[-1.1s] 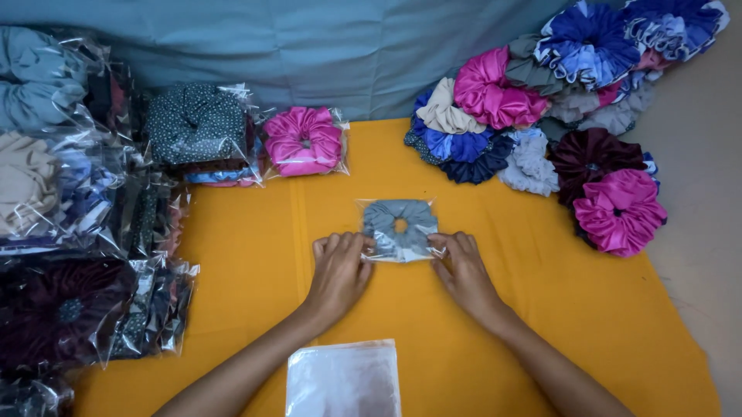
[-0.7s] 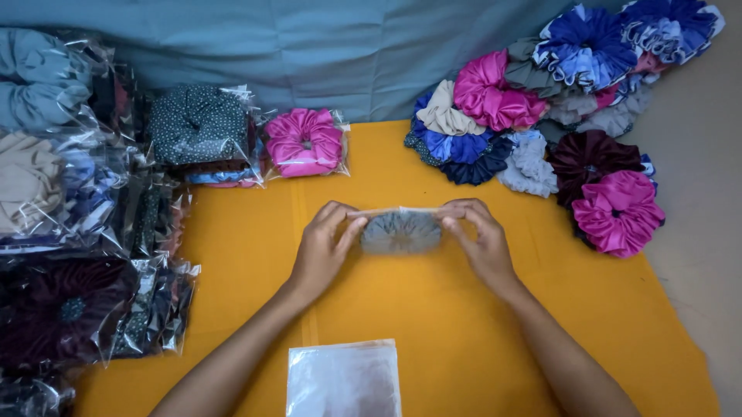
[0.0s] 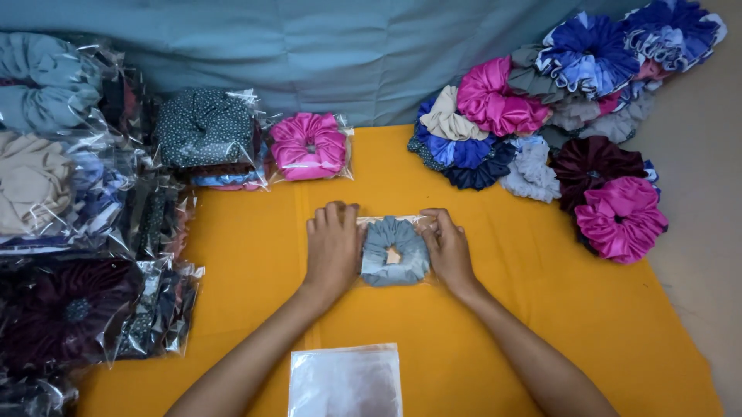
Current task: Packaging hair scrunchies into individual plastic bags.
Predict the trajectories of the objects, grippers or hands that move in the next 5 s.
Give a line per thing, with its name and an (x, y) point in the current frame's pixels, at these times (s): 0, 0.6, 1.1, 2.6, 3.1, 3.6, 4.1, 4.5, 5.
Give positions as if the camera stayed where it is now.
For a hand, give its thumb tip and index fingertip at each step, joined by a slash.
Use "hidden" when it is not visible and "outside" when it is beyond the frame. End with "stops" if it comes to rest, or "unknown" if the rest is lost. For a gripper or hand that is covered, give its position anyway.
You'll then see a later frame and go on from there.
left hand: (370, 227)/(359, 213) (393, 247)/(385, 215) stops
right hand: (422, 229)/(420, 214) (418, 232)/(413, 217) (402, 252)/(397, 223) (398, 258)/(397, 225) stops

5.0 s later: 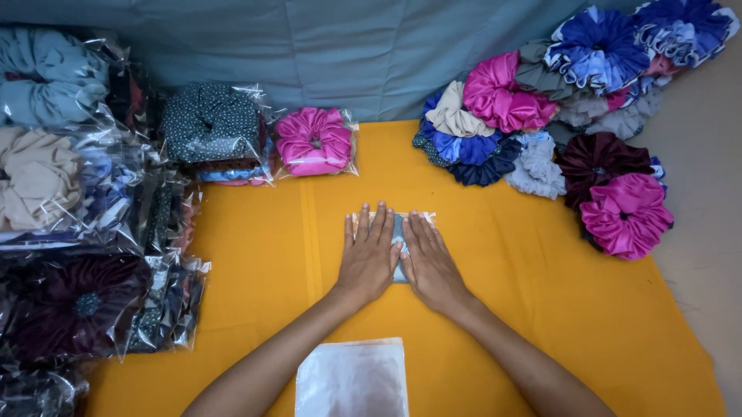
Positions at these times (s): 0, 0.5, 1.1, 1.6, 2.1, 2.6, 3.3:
grey scrunchie in clear plastic bag: (397, 248) (398, 247) (397, 247) (385, 234) (338, 146) (315, 128) (313, 129)
left hand: (399, 243)/(390, 213) (397, 243)/(389, 225) (359, 224)/(364, 208) (351, 209)/(339, 187) (300, 121)/(298, 116) (344, 139)/(325, 111) (344, 138)/(323, 111)
right hand: (404, 254)/(404, 220) (406, 253)/(405, 220) (422, 250)/(417, 206) (412, 235)/(418, 198) (361, 141)/(371, 112) (339, 117)/(353, 93) (355, 94)/(355, 99)

